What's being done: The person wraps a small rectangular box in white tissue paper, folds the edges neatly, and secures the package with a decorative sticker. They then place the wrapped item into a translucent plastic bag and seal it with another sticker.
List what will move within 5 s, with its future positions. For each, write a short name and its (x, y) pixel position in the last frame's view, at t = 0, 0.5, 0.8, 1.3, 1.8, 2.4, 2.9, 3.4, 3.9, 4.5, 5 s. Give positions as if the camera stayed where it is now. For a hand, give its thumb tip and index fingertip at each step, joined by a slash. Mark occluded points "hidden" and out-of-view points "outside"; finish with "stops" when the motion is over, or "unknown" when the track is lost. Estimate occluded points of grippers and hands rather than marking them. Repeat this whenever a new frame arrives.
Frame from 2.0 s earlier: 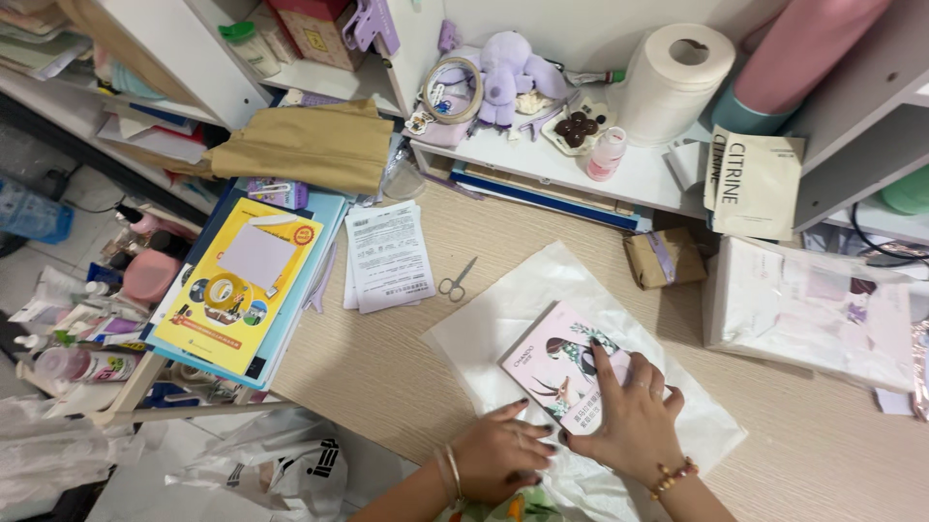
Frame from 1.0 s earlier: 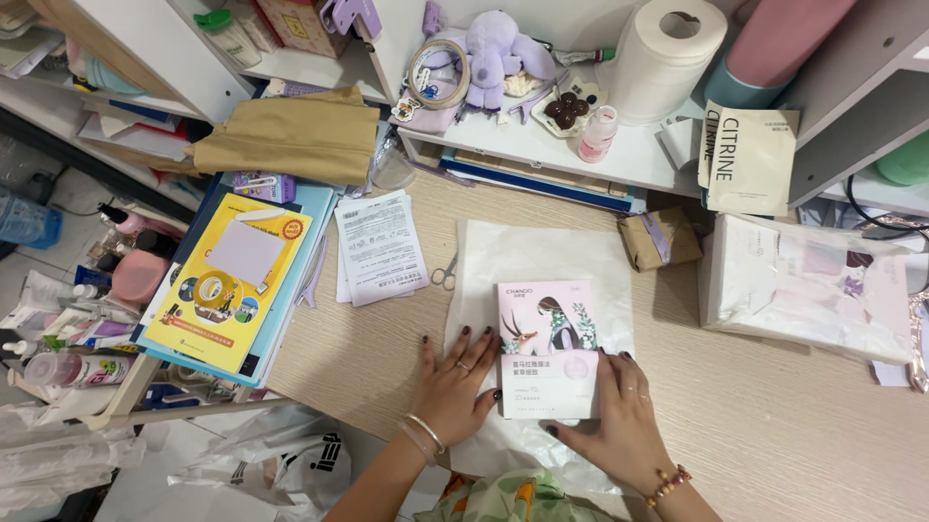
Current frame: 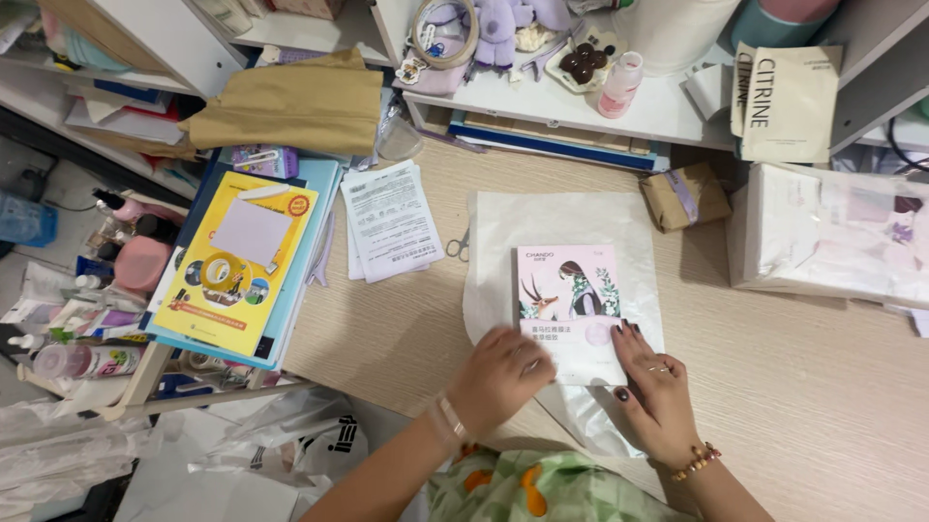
pink illustrated box: (569, 313) (569, 313) (569, 313) (569, 313) (569, 313) (569, 313) (569, 313) (577, 309) (574, 317) (576, 315) (592, 321)
left hand: (544, 379)/(539, 374) (568, 353)/(558, 347) (536, 352)/(527, 337) (510, 342)/(490, 347) (561, 370)/(563, 353) (557, 367)/(565, 348) (555, 366)/(565, 345) (501, 326)/(495, 324) (494, 343)/(480, 347) (488, 373)/(494, 364) (568, 318)/(539, 303)
right hand: (618, 394)/(620, 334) (580, 376)/(590, 370) (564, 368)/(575, 365) (578, 375)/(591, 368) (583, 373)/(592, 368) (569, 431)/(577, 429) (628, 406)/(626, 384) (574, 345)/(609, 310) (576, 347)/(609, 313) (629, 334)/(650, 309) (651, 343)/(677, 325)

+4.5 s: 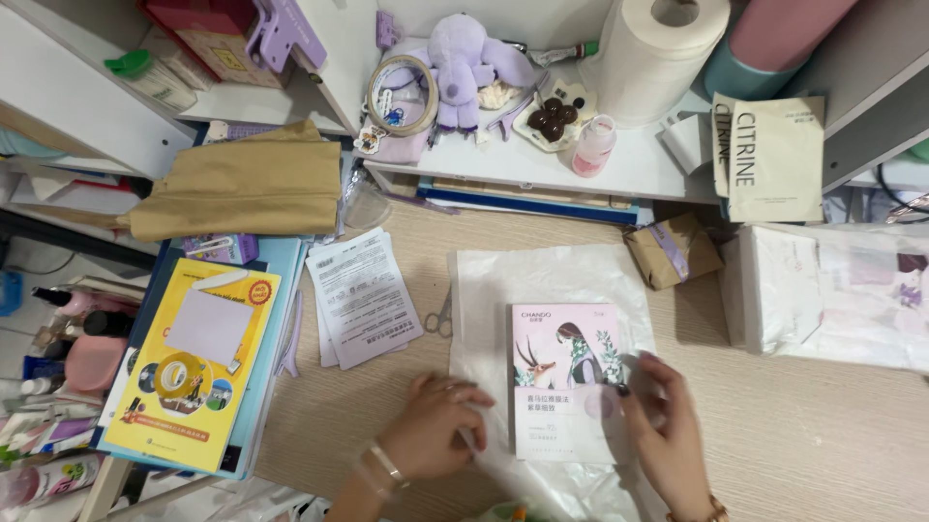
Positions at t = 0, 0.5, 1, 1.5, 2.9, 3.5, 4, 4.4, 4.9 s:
pink illustrated box: (568, 380) (586, 386) (390, 341) (337, 370) (510, 318) (533, 343) (544, 353) (540, 347) (534, 346)
white tissue paper sheet: (555, 377) (566, 380) (667, 343) (604, 373) (551, 343) (526, 346) (533, 351) (535, 348) (524, 350)
left hand: (478, 458)/(484, 447) (559, 390)/(527, 369) (355, 353)/(342, 315) (290, 394)/(293, 355) (473, 319)/(480, 307) (510, 332)/(500, 321) (570, 414)/(556, 349) (427, 459)/(462, 434) (436, 505)/(437, 466)
right hand: (626, 402)/(646, 370) (650, 405)/(676, 383) (686, 443)/(702, 415) (624, 410)/(622, 388) (625, 397)/(633, 364) (627, 419)/(640, 415) (637, 421)/(641, 420) (589, 415)/(578, 397) (549, 429)/(540, 387)

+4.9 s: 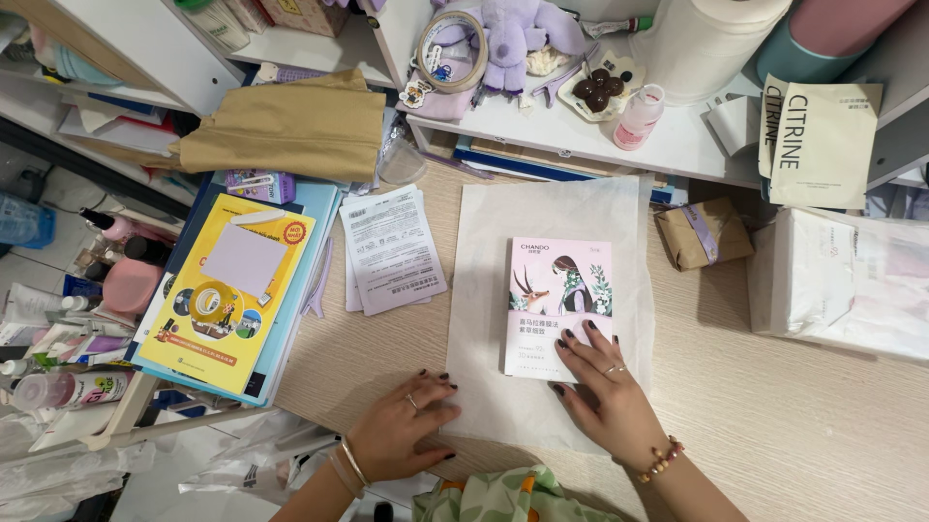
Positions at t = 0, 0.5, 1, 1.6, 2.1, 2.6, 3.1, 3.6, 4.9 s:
pink illustrated box: (560, 309) (541, 306) (542, 300) (548, 308) (568, 347) (556, 356) (557, 364) (557, 364) (550, 348)
white tissue paper sheet: (549, 313) (547, 310) (551, 308) (556, 316) (576, 356) (565, 357) (564, 351) (565, 349) (556, 350)
left hand: (447, 450)/(451, 414) (443, 439)/(445, 414) (443, 414)/(450, 403) (448, 458)/(459, 410) (461, 482)/(477, 449) (510, 427)/(508, 423) (528, 401)/(520, 394) (535, 388)/(526, 385) (487, 357)/(504, 334)
right hand: (565, 393)/(560, 351) (572, 389)/(563, 351) (579, 381)/(570, 354) (589, 391)/(580, 365) (609, 433)/(601, 406) (607, 445)/(593, 411) (578, 505)/(597, 456) (654, 519)/(647, 498) (551, 383)/(570, 321)

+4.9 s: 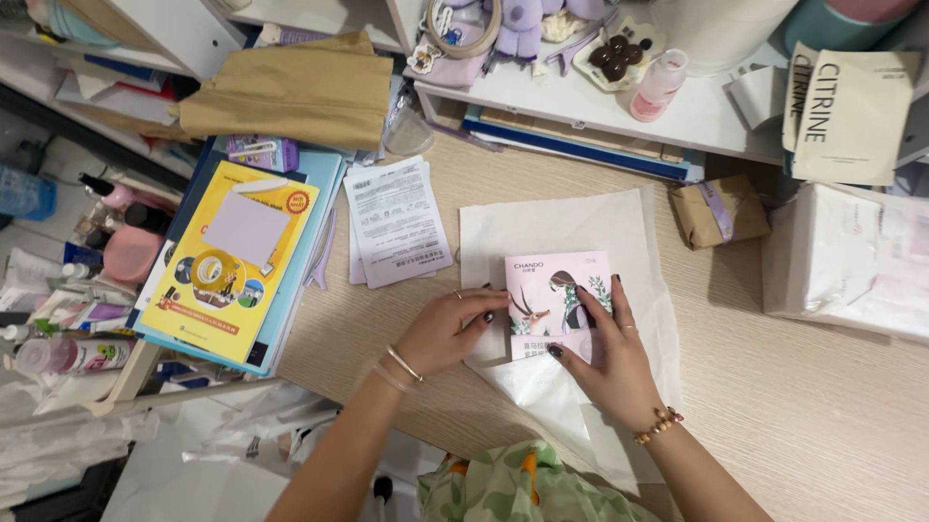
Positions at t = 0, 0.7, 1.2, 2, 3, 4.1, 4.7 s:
left hand: (497, 327)/(513, 305) (496, 368)/(486, 366) (513, 368)/(483, 372) (533, 376)/(524, 291) (600, 181)/(593, 172) (641, 152)/(636, 154) (612, 271)/(608, 248)
right hand: (560, 355)/(581, 293) (572, 357)/(585, 290) (577, 355)/(586, 289) (564, 372)/(585, 289) stops

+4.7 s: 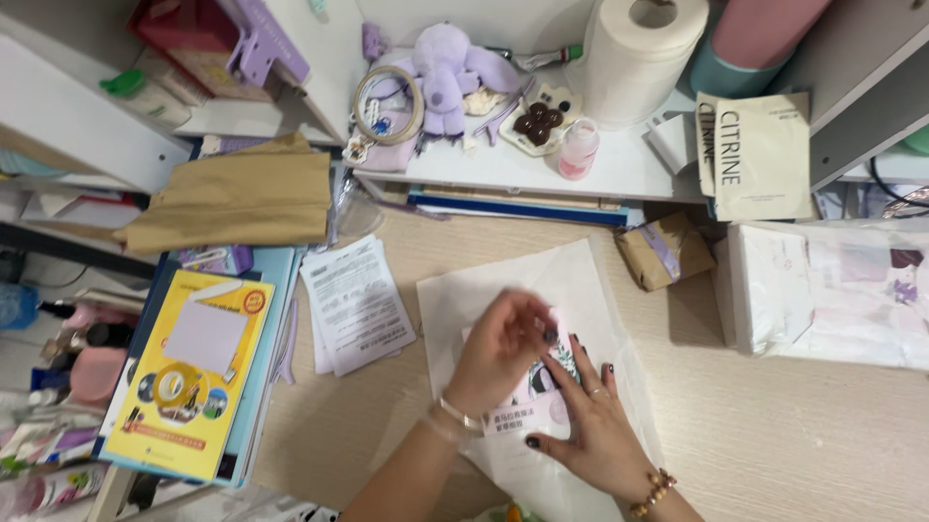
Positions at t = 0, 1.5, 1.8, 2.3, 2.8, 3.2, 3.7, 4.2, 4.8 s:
left hand: (553, 339)/(546, 317) (531, 430)/(504, 426) (537, 433)/(504, 432) (536, 432)/(502, 433) (537, 431)/(501, 433) (538, 430)/(501, 431) (540, 429)/(503, 425) (525, 463)/(523, 451) (526, 482)/(521, 465)
right hand: (530, 445)/(542, 350) (529, 452)/(540, 353) (564, 453)/(559, 407) (600, 442)/(611, 428) (615, 485)/(611, 471) (632, 452)/(620, 449) (557, 429)/(593, 379) (612, 511)/(606, 497) (567, 519)/(589, 501)

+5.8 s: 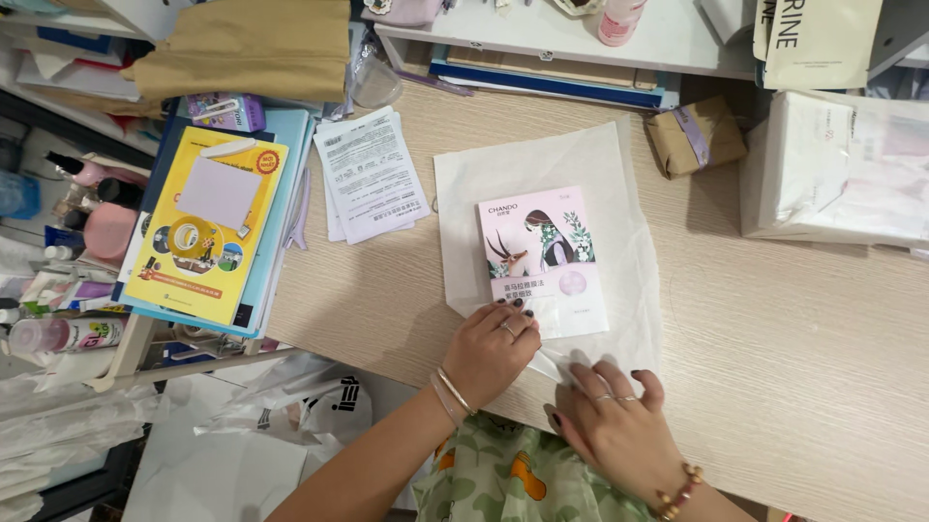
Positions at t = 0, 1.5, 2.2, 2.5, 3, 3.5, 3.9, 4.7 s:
left hand: (531, 337)/(533, 330) (550, 346)/(536, 336) (516, 354)/(509, 337) (509, 372)/(515, 361) (511, 357)/(514, 351) (516, 362)/(522, 351) (473, 322)/(467, 302) (502, 323)/(467, 319)
right hand: (563, 416)/(571, 394) (566, 438)/(566, 394) (539, 349)/(523, 319) (537, 351)/(522, 322) (563, 333)/(549, 310) (587, 407)/(584, 388) (550, 322)/(544, 281) (531, 315)/(532, 265)

